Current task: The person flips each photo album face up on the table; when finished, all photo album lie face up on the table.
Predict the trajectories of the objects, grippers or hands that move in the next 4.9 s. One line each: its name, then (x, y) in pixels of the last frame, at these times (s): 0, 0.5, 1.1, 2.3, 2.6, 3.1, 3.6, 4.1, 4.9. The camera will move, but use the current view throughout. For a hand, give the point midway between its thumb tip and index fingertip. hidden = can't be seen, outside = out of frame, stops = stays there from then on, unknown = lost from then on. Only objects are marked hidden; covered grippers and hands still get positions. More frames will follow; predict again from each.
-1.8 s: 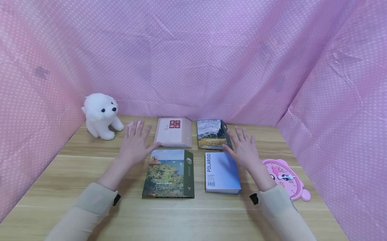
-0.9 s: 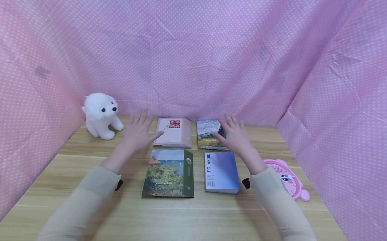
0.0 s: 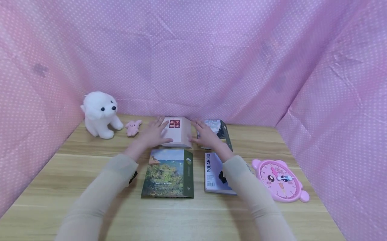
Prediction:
pale pink photo album with red characters: (174, 132) (174, 131) (175, 131) (178, 127) (179, 125) (182, 125) (183, 124) (180, 123) (176, 124)
left hand: (168, 130) (170, 137) (169, 137) (170, 132) (172, 129) (175, 127) (176, 120) (174, 120) (168, 121)
right hand: (188, 130) (182, 136) (182, 137) (183, 129) (182, 126) (183, 124) (182, 123) (181, 123) (179, 131)

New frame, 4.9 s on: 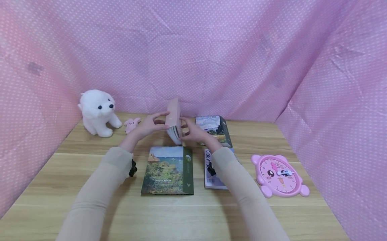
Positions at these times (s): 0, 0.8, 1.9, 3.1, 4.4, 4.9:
pale pink photo album with red characters: (174, 121) (173, 123) (175, 127) (172, 129) stops
left hand: (166, 119) (162, 120) (159, 130) (157, 129) (201, 131) (202, 138)
right hand: (177, 128) (177, 134) (181, 138) (184, 135) (220, 130) (223, 136)

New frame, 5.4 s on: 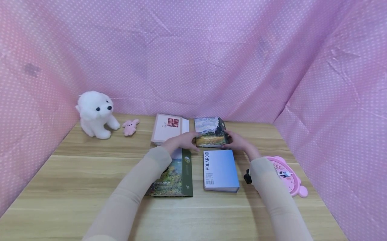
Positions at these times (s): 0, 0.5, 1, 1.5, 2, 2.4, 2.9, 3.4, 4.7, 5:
photo album with wheat field and cypress painting: (211, 132) (211, 131) (211, 130) (212, 128) (213, 126) (215, 125) (215, 124) (212, 124) (205, 127) (206, 127)
left hand: (200, 143) (198, 144) (198, 143) (200, 138) (204, 137) (210, 135) (210, 127) (208, 123) (199, 124) (201, 128)
right hand: (223, 138) (222, 135) (223, 134) (222, 130) (223, 127) (222, 125) (219, 124) (216, 127) (210, 138) (212, 139)

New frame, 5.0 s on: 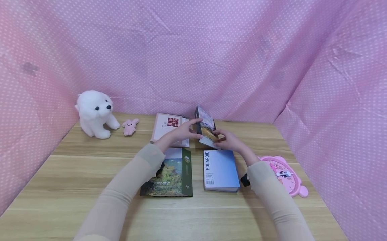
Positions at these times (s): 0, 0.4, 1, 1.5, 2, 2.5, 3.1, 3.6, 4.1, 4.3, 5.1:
left hand: (201, 127) (201, 129) (200, 132) (200, 136) (197, 139) (192, 141) (181, 147) (177, 155) stops
right hand: (212, 139) (215, 140) (215, 141) (217, 142) (218, 142) (214, 140) (200, 159) (190, 174) (183, 183) stops

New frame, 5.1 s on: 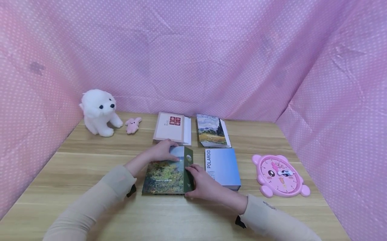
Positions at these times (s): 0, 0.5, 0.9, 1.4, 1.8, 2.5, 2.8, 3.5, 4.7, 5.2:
green photo album with coastal painting: (169, 171) (171, 170) (173, 170) (179, 167) (182, 164) (185, 160) (187, 160) (175, 161) (171, 167) (169, 170)
left hand: (178, 155) (177, 154) (177, 150) (179, 145) (180, 142) (179, 135) (179, 138) (172, 139) (156, 146) (152, 153)
right hand: (182, 182) (184, 181) (185, 179) (186, 174) (186, 171) (188, 163) (186, 165) (177, 167) (174, 181) (177, 182)

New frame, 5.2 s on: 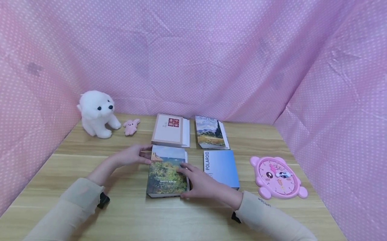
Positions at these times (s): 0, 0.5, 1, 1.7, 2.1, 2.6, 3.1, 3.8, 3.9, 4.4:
blue Polaroid photo album: (221, 171) (221, 171) (221, 171) (221, 171) (221, 171) (221, 171) (221, 169) (220, 164) (221, 164) (224, 163)
left hand: (151, 154) (147, 155) (152, 153) (189, 150) (206, 156) (212, 160) (211, 159) (212, 153) stops
right hand: (176, 184) (175, 187) (186, 182) (220, 171) (228, 174) (229, 176) (231, 173) (229, 164) stops

